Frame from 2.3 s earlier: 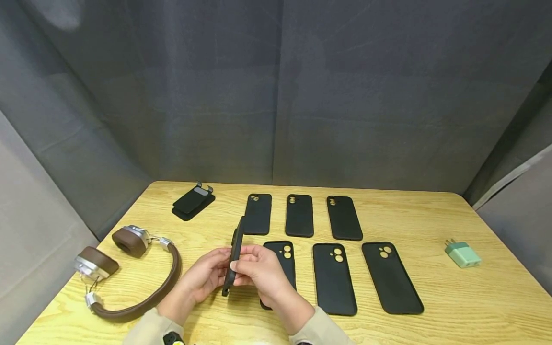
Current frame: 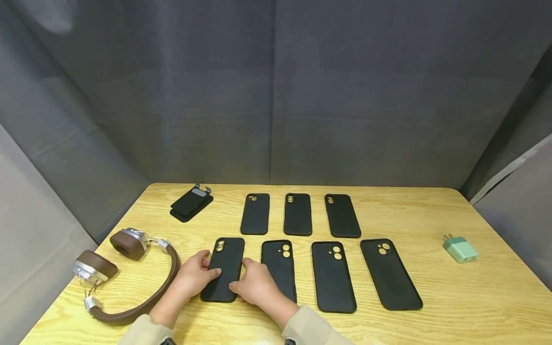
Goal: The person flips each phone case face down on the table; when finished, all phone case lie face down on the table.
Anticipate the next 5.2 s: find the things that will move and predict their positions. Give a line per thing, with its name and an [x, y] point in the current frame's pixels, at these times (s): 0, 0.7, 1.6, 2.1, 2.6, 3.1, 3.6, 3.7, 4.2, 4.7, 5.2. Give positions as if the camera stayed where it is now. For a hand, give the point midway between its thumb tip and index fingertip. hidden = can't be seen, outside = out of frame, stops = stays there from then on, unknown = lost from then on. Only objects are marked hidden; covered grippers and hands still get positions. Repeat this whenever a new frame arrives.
black phone case: [279, 272] [279, 272] [279, 272] [279, 272] [276, 274] [276, 273] [273, 267] [272, 266] [267, 265] [265, 270] [266, 273]
left hand: [224, 258] [249, 248] [268, 256] [269, 254] [269, 256] [271, 254] [270, 245] [270, 244] [270, 244] [270, 248] [273, 250]
right hand: [246, 269] [260, 256] [298, 271] [299, 274] [300, 275] [301, 274] [297, 272] [296, 271] [285, 276] [278, 280] [280, 278]

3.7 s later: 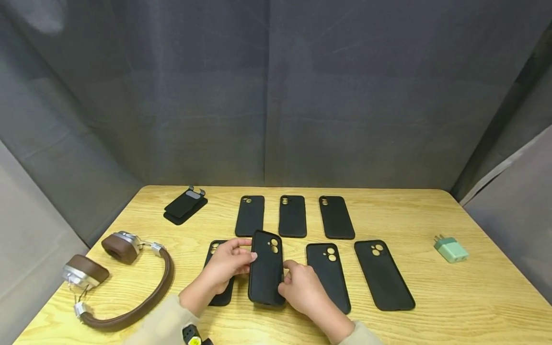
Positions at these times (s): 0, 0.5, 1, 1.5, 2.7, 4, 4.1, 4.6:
black phone case: [267, 268] [262, 268] [260, 273] [261, 275] [261, 274] [265, 256] stops
right hand: [290, 273] [280, 278] [273, 282] [275, 280] [264, 270] [273, 254] [274, 254] [277, 258]

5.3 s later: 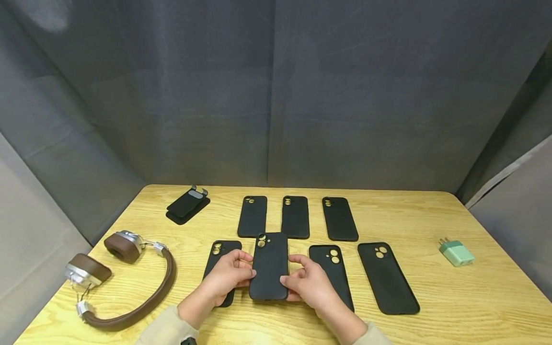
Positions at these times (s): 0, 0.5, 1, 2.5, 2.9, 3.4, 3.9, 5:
left hand: [263, 264] [265, 270] [266, 270] [286, 257] [303, 260] [314, 264] [319, 263] [319, 256]
right hand: [291, 266] [291, 273] [290, 276] [329, 254] [343, 258] [354, 271] stops

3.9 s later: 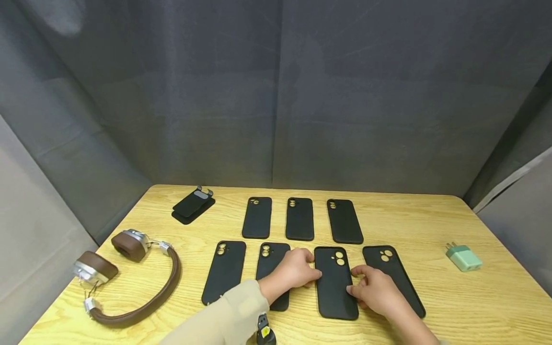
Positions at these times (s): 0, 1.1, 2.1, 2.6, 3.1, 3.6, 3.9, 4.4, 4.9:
black phone case: [336, 282] [333, 279] [322, 280] [323, 284] [324, 284] [324, 284] [326, 284] [331, 278] [333, 268]
left hand: [324, 265] [323, 258] [323, 250] [327, 254] [328, 254] [328, 254] [330, 254] [326, 254] [329, 265]
right hand: [356, 278] [355, 276] [332, 285] [331, 285] [338, 275] [333, 278] [330, 281] [341, 274] [346, 265]

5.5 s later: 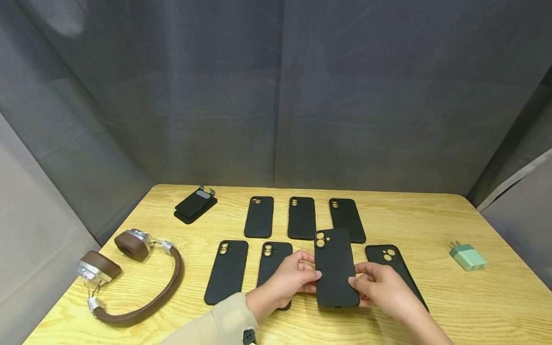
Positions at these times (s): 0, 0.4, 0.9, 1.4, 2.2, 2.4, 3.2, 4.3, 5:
black phone case: [336, 268] [333, 274] [332, 279] stops
left hand: [327, 266] [325, 273] [325, 276] [324, 275] [323, 271] [327, 261] [375, 266] [374, 262] [375, 255]
right hand: [357, 271] [354, 277] [353, 277] [351, 275] [351, 276] [357, 269] [406, 260] [420, 285] [419, 287]

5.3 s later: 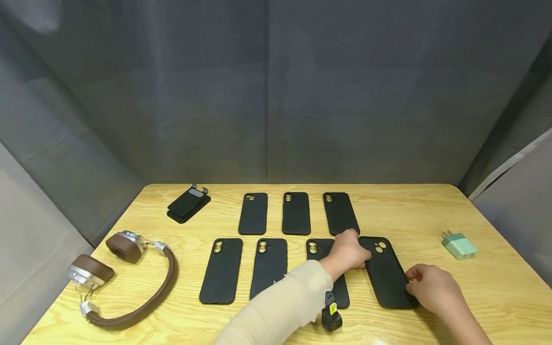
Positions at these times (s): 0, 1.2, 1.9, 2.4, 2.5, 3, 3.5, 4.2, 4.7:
black phone case: [388, 272] [382, 263] [377, 268] [384, 269] [383, 268] [384, 268] [385, 268] [392, 254] [392, 252]
left hand: [368, 244] [376, 230] [377, 234] [384, 233] [384, 233] [383, 233] [383, 233] [383, 248] [380, 251]
right hand: [410, 279] [396, 276] [388, 277] [393, 271] [397, 267] [393, 265] [396, 265] [408, 253] [411, 254]

